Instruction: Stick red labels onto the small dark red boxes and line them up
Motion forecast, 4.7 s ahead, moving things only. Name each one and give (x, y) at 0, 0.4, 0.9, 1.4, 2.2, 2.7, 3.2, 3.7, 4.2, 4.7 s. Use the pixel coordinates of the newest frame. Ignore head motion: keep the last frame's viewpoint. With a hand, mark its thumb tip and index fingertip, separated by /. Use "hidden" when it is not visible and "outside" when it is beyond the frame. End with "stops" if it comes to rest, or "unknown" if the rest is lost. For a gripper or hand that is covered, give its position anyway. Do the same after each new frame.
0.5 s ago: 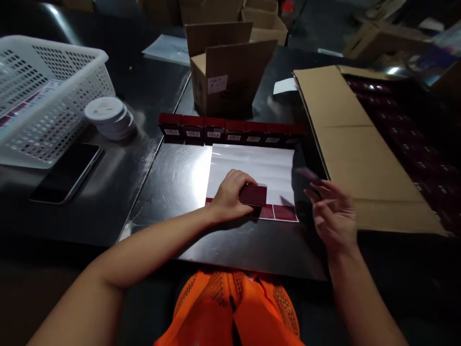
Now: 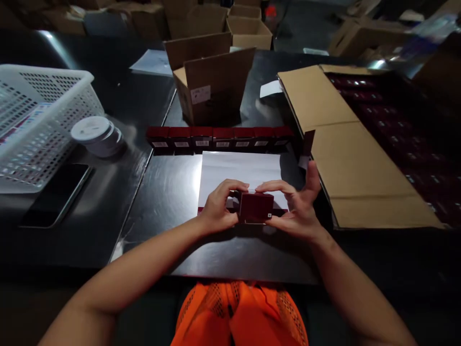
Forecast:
small dark red box: (256, 208) (257, 211) (256, 209) (260, 210) (259, 210) (259, 210) (259, 210) (258, 211) (258, 210) (250, 197)
red label: (302, 168) (308, 160) (305, 178) (266, 210) (262, 210) (261, 210) (261, 210) (261, 210) (261, 214) (248, 197)
left hand: (252, 213)/(247, 191) (256, 220)/(254, 196) (255, 216)/(253, 196) (255, 218)/(252, 198) (250, 217)/(255, 199) (248, 216)/(254, 199) (249, 215)/(255, 199) (249, 216)/(254, 199) (252, 220)/(260, 202) (252, 211)/(247, 186)

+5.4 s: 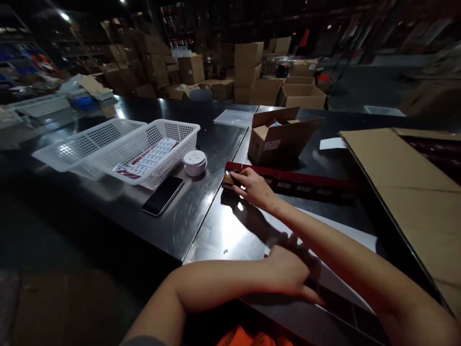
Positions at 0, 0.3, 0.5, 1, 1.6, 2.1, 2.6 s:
white label backing sheet: (328, 259) (328, 259) (328, 259) (328, 259) (356, 249) (358, 254) (398, 262)
left hand: (327, 306)/(318, 261) (328, 309)/(319, 263) (319, 296)/(308, 266) (271, 276)/(283, 240) (301, 288)/(299, 254) (304, 281)/(302, 253) (295, 284)/(300, 252)
right hand: (235, 186)/(230, 175) (241, 182)/(239, 166) (310, 201)/(308, 182) (278, 275)/(276, 261) (310, 274)/(299, 255) (323, 274)/(312, 264) (388, 311)/(388, 312)

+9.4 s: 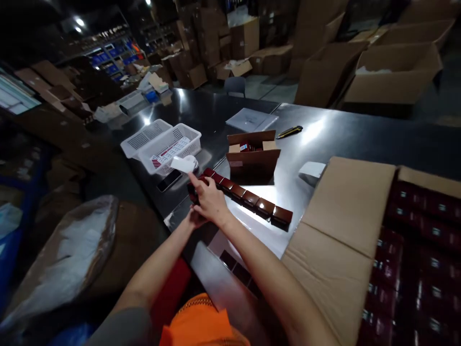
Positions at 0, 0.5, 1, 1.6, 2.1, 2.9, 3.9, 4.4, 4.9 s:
small dark red box: hidden hidden (192, 224) (225, 248) (221, 239) (219, 251) (221, 251) (233, 234) (233, 236)
stack of dark red boxes: (196, 190) (200, 201) stops
red label: (182, 165) (176, 162) (200, 220) (255, 244) (254, 256) (218, 252) (220, 252) (231, 230) hidden
right hand: (191, 207)/(186, 174) (196, 207)/(182, 174) (184, 232)/(199, 209) (211, 263)/(263, 246) (240, 267)/(260, 270) (222, 254)/(225, 255) (225, 251)/(234, 245) (233, 263)/(238, 254) (234, 263)/(236, 254)

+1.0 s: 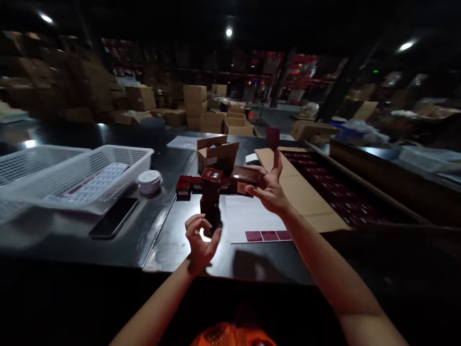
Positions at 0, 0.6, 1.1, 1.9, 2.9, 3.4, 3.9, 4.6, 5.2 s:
small dark red box: (245, 175) (260, 204) (246, 212) (253, 219) (252, 221) (246, 208) stops
red label: (273, 138) (283, 170) (282, 186) (255, 218) (253, 221) (242, 207) hidden hidden hidden
left hand: (216, 224)/(199, 216) (259, 217)/(252, 195) (243, 218)/(244, 205) (252, 224)/(251, 213) (252, 225)/(251, 214) (249, 210)/(240, 204) stops
right hand: (242, 187)/(244, 160) (267, 213)/(281, 178) (283, 198)/(290, 193) (260, 214)/(260, 215) (257, 215)/(257, 209) (260, 233)/(258, 223) (259, 235)/(254, 230) (257, 237)/(254, 229) (257, 236)/(254, 234)

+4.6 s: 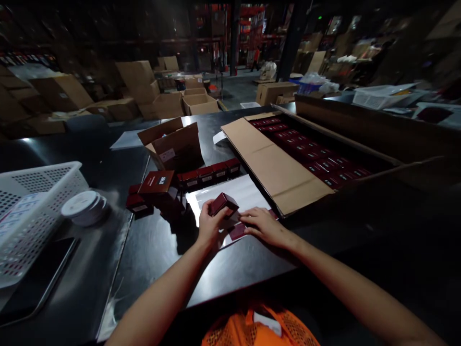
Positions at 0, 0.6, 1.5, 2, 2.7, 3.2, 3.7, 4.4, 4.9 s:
small dark red box: (223, 206) (220, 202) (235, 209) (234, 220) (227, 213) (232, 218) (232, 218) (231, 219) (227, 223)
red label: (238, 232) (234, 231) (255, 162) (232, 187) (247, 199) (233, 217) (233, 217) (231, 219) (226, 226)
left hand: (228, 206)/(218, 202) (226, 203)/(215, 199) (235, 222)/(223, 196) (237, 228)/(228, 203) (233, 218)/(223, 205) (234, 221)/(228, 208) (233, 220)/(229, 209) (236, 221)/(230, 210) (234, 227)/(226, 210)
right hand: (243, 230)/(237, 221) (242, 230)/(238, 229) (244, 216)/(259, 174) (236, 228)/(242, 196) (254, 194)/(255, 192) (235, 206)/(237, 207) (234, 207)/(235, 207) (233, 208)/(234, 207) (235, 214)/(231, 191)

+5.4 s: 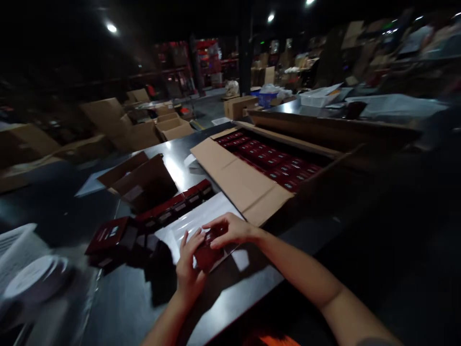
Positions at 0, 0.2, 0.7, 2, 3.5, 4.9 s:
white label backing sheet: (198, 223) (198, 223) (198, 223) (198, 223) (198, 223) (196, 238)
small dark red box: (210, 250) (213, 235) (187, 196) (204, 222) (152, 253) hidden
stack of dark red boxes: (124, 244) (124, 244) (124, 244) (137, 240) (68, 290) (65, 284)
left hand: (211, 254)/(205, 237) (210, 247)/(193, 228) (213, 252)/(201, 233) (159, 252)/(138, 251) (118, 296)/(78, 306) (153, 297)/(123, 296)
right hand: (212, 246)/(204, 229) (214, 238)/(205, 214) (191, 204)/(188, 182) (199, 233)/(208, 212) (153, 264)/(154, 239) (204, 268)/(198, 249)

